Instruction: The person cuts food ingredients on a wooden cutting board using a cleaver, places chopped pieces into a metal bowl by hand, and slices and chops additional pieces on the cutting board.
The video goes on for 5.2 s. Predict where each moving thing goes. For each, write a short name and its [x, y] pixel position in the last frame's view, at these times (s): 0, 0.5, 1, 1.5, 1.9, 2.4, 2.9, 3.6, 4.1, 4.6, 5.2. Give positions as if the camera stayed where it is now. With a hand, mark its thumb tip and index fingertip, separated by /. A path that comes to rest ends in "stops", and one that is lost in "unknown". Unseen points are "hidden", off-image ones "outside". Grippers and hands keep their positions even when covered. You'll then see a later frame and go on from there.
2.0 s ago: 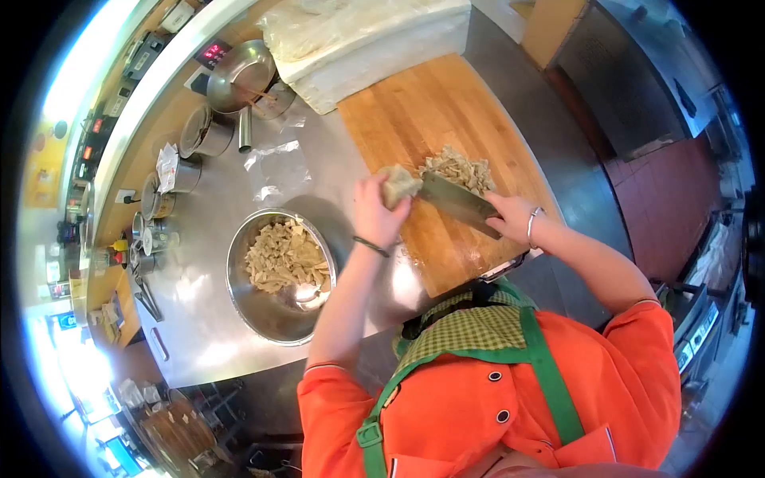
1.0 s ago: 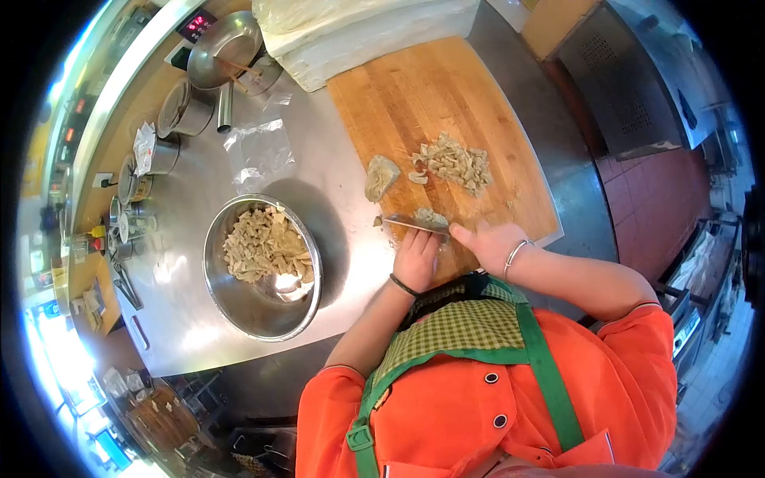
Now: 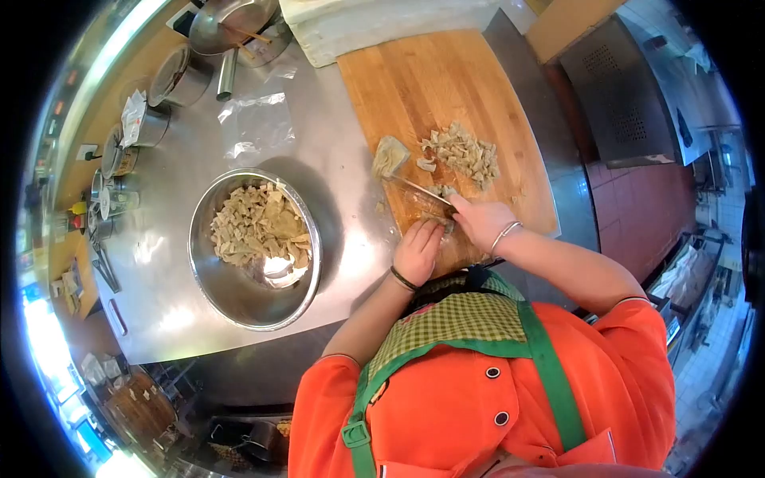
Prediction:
steel cleaver: [424, 192] [426, 217] [482, 186] [456, 199] [455, 207] [442, 201] [428, 196] [430, 201] [445, 209] [452, 218] [450, 220]
beige food piece: [434, 220] [435, 218] [455, 218] [458, 219] [457, 215] [452, 211] [452, 210] [452, 211] [450, 215] stops
left hand: [434, 247]/[442, 228] [437, 246]/[442, 230] [443, 224]/[463, 200] [465, 234]/[463, 210] [462, 232]/[462, 217] [460, 234]/[461, 216] [459, 237]/[461, 218] [460, 236]/[460, 218] [458, 237]/[459, 221] stops
right hand: [461, 221]/[452, 212] [475, 239]/[464, 229] [512, 221]/[514, 205] [497, 234]/[489, 219] [499, 242]/[483, 218] [483, 232]/[477, 220] [470, 225]/[476, 214] [477, 230]/[480, 226] [487, 240]/[489, 234] [498, 249]/[500, 244] [500, 250]/[502, 246]

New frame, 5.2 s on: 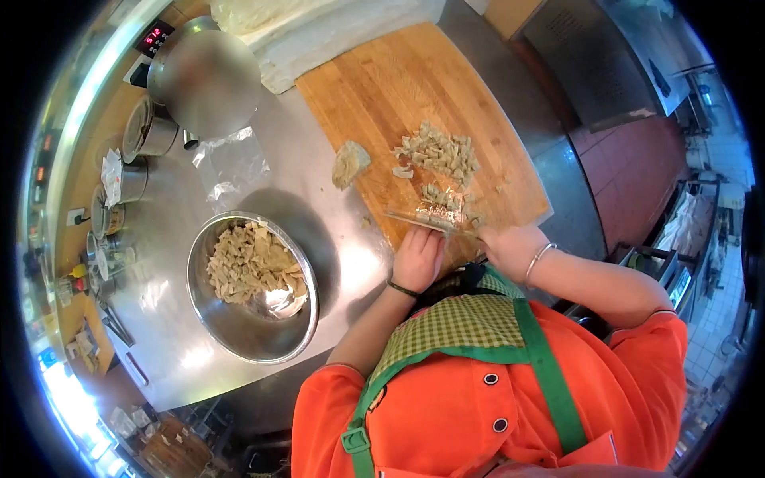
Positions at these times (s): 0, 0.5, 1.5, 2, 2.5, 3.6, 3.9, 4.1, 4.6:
steel cleaver: [433, 225] [434, 213] [415, 224] [421, 226] [428, 228] [444, 210] [444, 230] [436, 248] [462, 173]
left hand: [442, 241]/[441, 228] [441, 242]/[441, 230] [437, 249]/[438, 237] [436, 249]/[440, 239] [434, 250]/[437, 239] [360, 242]/[351, 218] [383, 250]/[382, 229] [380, 256]/[380, 247] [391, 175]/[379, 156]
right hand: [489, 245]/[491, 240] [468, 231]/[469, 226] [460, 244]/[462, 240] [461, 246]/[465, 241] [472, 251]/[473, 246] [480, 244]/[489, 242] [482, 264]/[488, 258] [474, 271]/[480, 265] [490, 211]/[501, 220]

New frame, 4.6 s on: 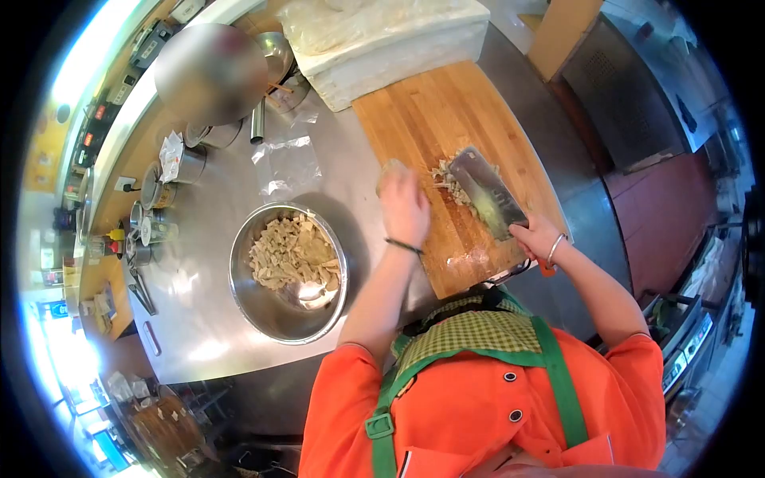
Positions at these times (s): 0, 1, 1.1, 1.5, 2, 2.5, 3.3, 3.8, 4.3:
steel cleaver: [488, 194] [477, 216] [482, 214] [468, 236] [459, 233] [457, 248] [433, 236] [459, 249] [454, 241]
beige food chunk: [391, 174] [455, 235] [451, 238] [445, 245] [444, 243] [448, 246] [443, 237] [443, 248] [443, 250]
left hand: [426, 189]/[417, 171] [457, 254]/[455, 232] [452, 261]/[451, 234] [447, 261]/[446, 248] [447, 259]/[448, 248] [446, 258]/[446, 250] stops
right hand: [510, 229]/[520, 239] [512, 251]/[519, 254] [514, 250]/[521, 254] [505, 271]/[513, 270] [496, 261]/[501, 260] [495, 272]/[497, 269] [462, 251]/[460, 243] [499, 277]/[502, 274] [488, 275]/[492, 275]

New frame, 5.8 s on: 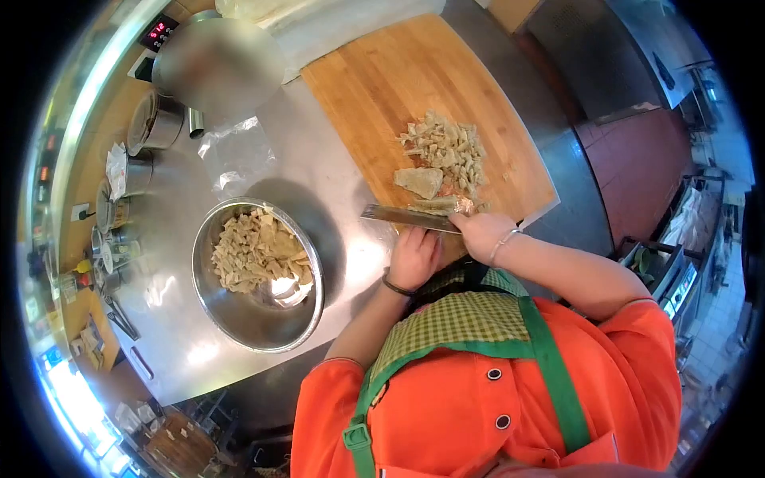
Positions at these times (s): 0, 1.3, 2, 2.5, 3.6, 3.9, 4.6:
steel cleaver: [411, 219] [395, 230] [472, 186] [448, 225] [404, 236] [394, 229] [495, 184]
beige food chunk: [430, 215] [427, 223] [443, 204] [411, 226] [423, 233] [407, 228] [439, 215]
left hand: [436, 248]/[438, 233] [429, 258]/[433, 245] [445, 208]/[448, 195] [406, 236]/[401, 226] [427, 257]/[431, 244] [431, 258]/[435, 246] [418, 225]/[429, 210]
right hand: [466, 234]/[456, 220] [451, 245]/[447, 240] [507, 234]/[513, 232] [488, 244]/[495, 242] [462, 256]/[458, 248] [458, 251]/[456, 247] [525, 235]/[528, 235]

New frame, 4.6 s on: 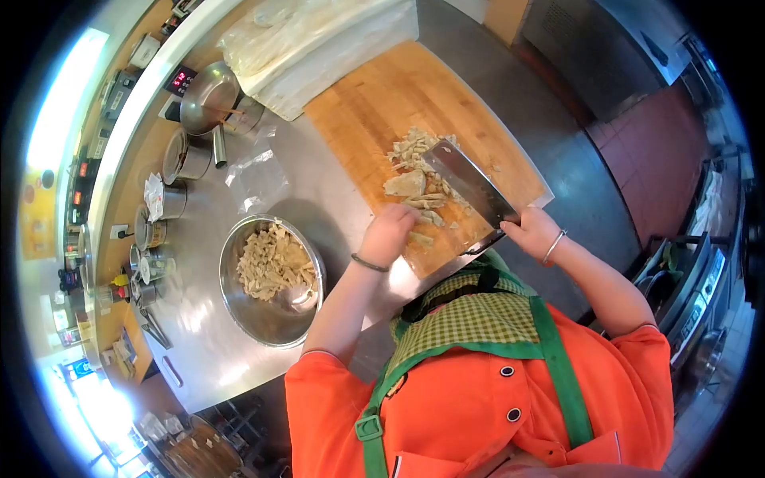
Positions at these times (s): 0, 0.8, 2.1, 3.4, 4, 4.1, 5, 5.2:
steel cleaver: [469, 183] [464, 185] [466, 183] [444, 196] [399, 200] [401, 202] [404, 215] [404, 198]
left hand: [406, 229]/[414, 214] [413, 216]/[416, 205] [437, 208]/[405, 192] [436, 225]/[426, 218] [432, 226]/[422, 219] [432, 227]/[422, 219] stops
right hand: [502, 226]/[510, 227] [497, 227]/[505, 226] [504, 207]/[513, 209] [479, 215]/[481, 213] [449, 211]/[444, 206] [455, 207]/[448, 202] [458, 220]/[459, 220] [445, 213]/[442, 211]

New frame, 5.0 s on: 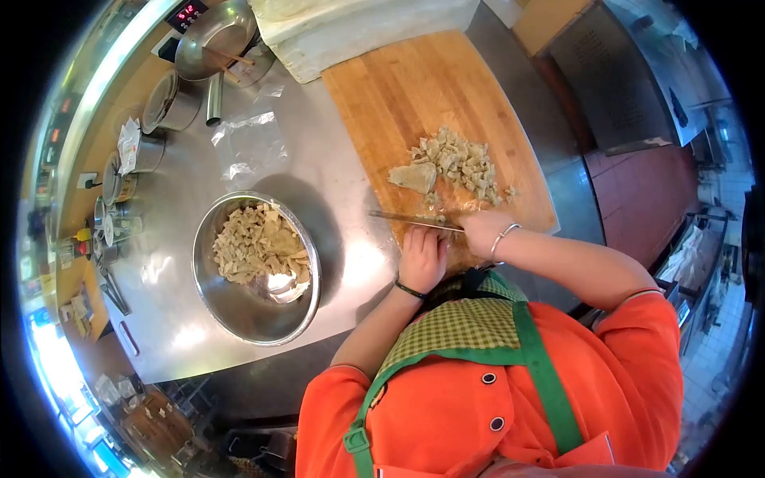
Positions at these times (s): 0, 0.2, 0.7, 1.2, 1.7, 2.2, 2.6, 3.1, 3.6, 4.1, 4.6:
steel cleaver: [418, 221] [422, 203] [406, 223] [434, 232] [442, 226] [410, 227] [436, 241] [433, 208] [418, 231] [418, 235] [430, 241]
beige food chunk: [433, 226] [435, 227] [430, 230] [430, 231] [434, 233] [428, 236] [428, 237] [433, 241] [427, 237] [428, 239] [430, 248]
left hand: [442, 243]/[437, 231] [441, 244]/[439, 232] [439, 245]/[437, 230] [440, 247]/[438, 233] [438, 249]/[440, 238] [439, 252]/[439, 242] [438, 253]/[438, 241] [437, 254]/[438, 246] [436, 257]/[439, 245] [434, 259]/[437, 248] [429, 263]/[434, 248]
right hand: [476, 240]/[475, 239] [463, 230]/[459, 225] [465, 239]/[463, 236] [496, 260]/[491, 257] [479, 246]/[476, 242] [458, 245]/[459, 240] [494, 269]/[493, 264] [470, 237]/[470, 231] [454, 249]/[454, 245] [472, 264]/[472, 260] [481, 273]/[488, 265]

